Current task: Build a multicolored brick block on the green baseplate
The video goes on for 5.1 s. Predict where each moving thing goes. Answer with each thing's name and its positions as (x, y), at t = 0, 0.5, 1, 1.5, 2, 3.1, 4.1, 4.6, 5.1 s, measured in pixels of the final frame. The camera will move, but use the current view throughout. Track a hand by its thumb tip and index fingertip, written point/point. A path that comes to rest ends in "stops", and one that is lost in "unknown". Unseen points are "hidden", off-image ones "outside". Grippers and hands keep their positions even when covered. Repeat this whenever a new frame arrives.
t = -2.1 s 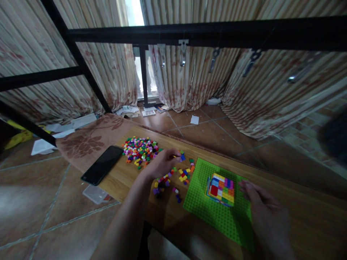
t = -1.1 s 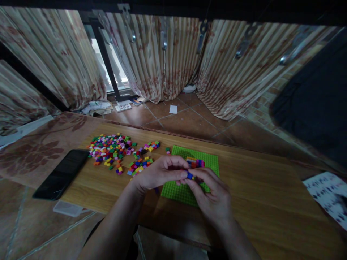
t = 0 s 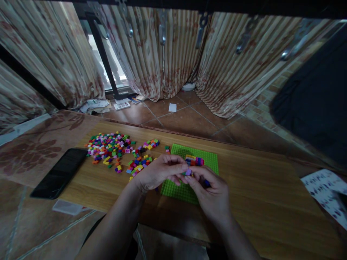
blue brick: (207, 183) (203, 186) (201, 184) (201, 185) (207, 183) (211, 181) (214, 177) (216, 176) (217, 174)
light purple brick: (188, 173) (189, 175) (188, 174) (188, 174) (193, 170) (195, 167) (203, 164) (211, 166) (214, 164)
left hand: (190, 168)/(187, 171) (191, 172)/(189, 174) (192, 172)/(188, 173) (193, 172)/(189, 174) (190, 168)/(191, 168) (195, 164)/(196, 165) (203, 170)/(204, 171) (201, 164)/(199, 164) (200, 168)/(198, 167)
right hand: (187, 176)/(185, 174) (190, 178)/(186, 174) (189, 177)/(185, 173) (189, 177)/(186, 172) (192, 175)/(191, 168) (194, 171)/(194, 165) (204, 167)/(199, 165) (216, 163)/(209, 162) (200, 167)/(197, 167)

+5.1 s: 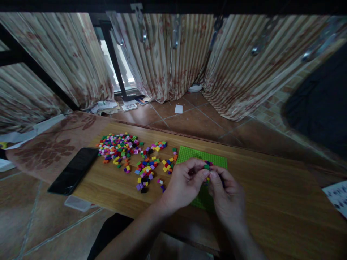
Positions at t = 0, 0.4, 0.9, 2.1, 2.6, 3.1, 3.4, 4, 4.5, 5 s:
blue brick: (230, 180) (230, 179) (231, 177) (229, 176) (194, 172) (168, 168) (172, 165) (157, 155) hidden hidden
light purple brick: (226, 168) (228, 167) (231, 165) (240, 165) (193, 183) (226, 164) (225, 166) (225, 167) (170, 189) (165, 183)
left hand: (212, 172)/(209, 171) (210, 169)/(208, 169) (180, 153)/(177, 155) (186, 152)/(185, 155) (191, 163)/(198, 166) (172, 151)/(178, 153) (171, 151)/(179, 153) (157, 144)/(163, 143) (161, 147)/(165, 151) (164, 151)/(168, 156)
right hand: (210, 171)/(207, 171) (211, 169)/(207, 169) (234, 167)/(229, 166) (243, 163)/(236, 165) (195, 188)/(188, 181) (226, 164)/(228, 162) (224, 166)/(223, 160) (226, 166)/(225, 161) (175, 195)/(166, 190) (168, 185)/(163, 182)

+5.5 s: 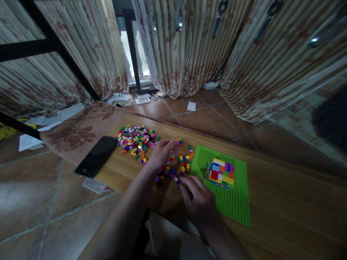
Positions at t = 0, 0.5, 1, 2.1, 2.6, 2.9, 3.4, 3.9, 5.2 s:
light purple brick: (176, 177) (171, 175) (166, 174) (251, 164) (234, 166) (234, 167) (234, 168) (234, 170) (235, 167)
left hand: (177, 142)/(179, 146) (162, 136)/(163, 139) (165, 133)/(165, 136) (187, 143)/(186, 146) (208, 162)/(209, 163) (209, 163)/(210, 165) stops
right hand: (183, 184)/(179, 181) (178, 189)/(173, 183) (167, 177)/(166, 170) (250, 170)/(249, 163) (235, 168)/(231, 165) (236, 170)/(232, 166) (237, 168)/(231, 167) (235, 169)/(231, 166) (236, 164)/(233, 164)

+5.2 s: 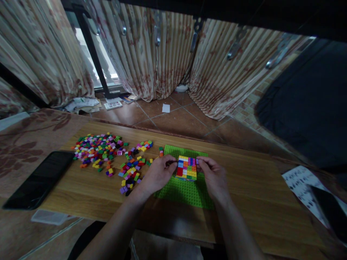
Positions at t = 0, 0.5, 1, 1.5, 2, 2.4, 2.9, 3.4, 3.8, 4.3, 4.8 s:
light purple brick: (198, 162) (198, 159) (197, 160) (196, 160) (195, 161) (196, 160) (195, 160) (191, 163) stops
left hand: (176, 164)/(179, 166) (176, 164)/(180, 166) (176, 163)/(180, 165) (175, 164)/(179, 166) (175, 163)/(178, 167) (175, 163)/(178, 167) (171, 158)/(173, 159) (184, 161)/(186, 158) (185, 162)/(187, 164) stops
right hand: (198, 159)/(197, 159) (197, 161)/(197, 158) (196, 163)/(197, 160) (195, 163)/(195, 160) (194, 162)/(195, 160) (194, 161)/(195, 160) (195, 163)/(196, 158) (192, 164)/(192, 161) (192, 164)/(190, 162) (194, 163)/(196, 158) (191, 161)/(190, 161)

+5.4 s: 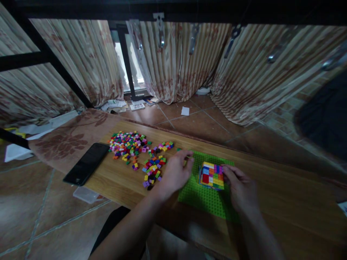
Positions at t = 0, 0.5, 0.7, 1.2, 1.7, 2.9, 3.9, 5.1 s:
red brick: hidden hidden hidden hidden hidden (202, 174) (230, 172) (221, 174)
left hand: (192, 158)/(195, 155) (167, 169)/(176, 169) (167, 170)/(175, 170) (169, 169)/(174, 169) (170, 165)/(172, 166) (207, 180)/(204, 178) (202, 171)/(201, 172) (201, 171)/(202, 173)
right hand: (223, 167)/(221, 166) (232, 164)/(231, 172) (231, 165)/(230, 173) (230, 165)/(230, 172) (231, 165)/(230, 172) (204, 182)/(199, 174) (229, 175)/(228, 173) (221, 176)/(221, 176)

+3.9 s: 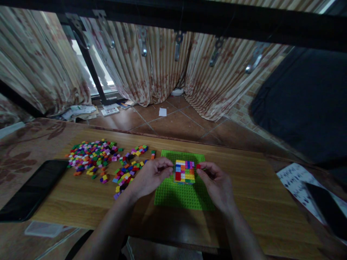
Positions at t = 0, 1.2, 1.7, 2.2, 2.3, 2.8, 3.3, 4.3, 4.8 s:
red brick: (198, 167) (192, 170) (196, 170) (156, 198) (158, 195) (178, 178) (196, 168) stops
dark purple brick: (147, 184) (147, 184) (147, 184) (147, 184) (148, 182) (149, 177) (155, 168) (157, 168) (158, 168)
left hand: (174, 171)/(174, 172) (173, 171)/(174, 172) (151, 160)/(152, 161) (146, 192)/(148, 183) (147, 190)/(147, 183) (147, 181)/(146, 186) (156, 172)/(153, 174) (158, 172)/(157, 172) (159, 170)/(157, 171)
right hand: (198, 170)/(198, 168) (191, 172)/(193, 172) (196, 172)/(198, 171) (157, 202)/(155, 200) (159, 199)/(156, 197) (179, 183)/(179, 179) (196, 170)/(197, 168) (195, 167)/(195, 167) (197, 169)/(198, 166)

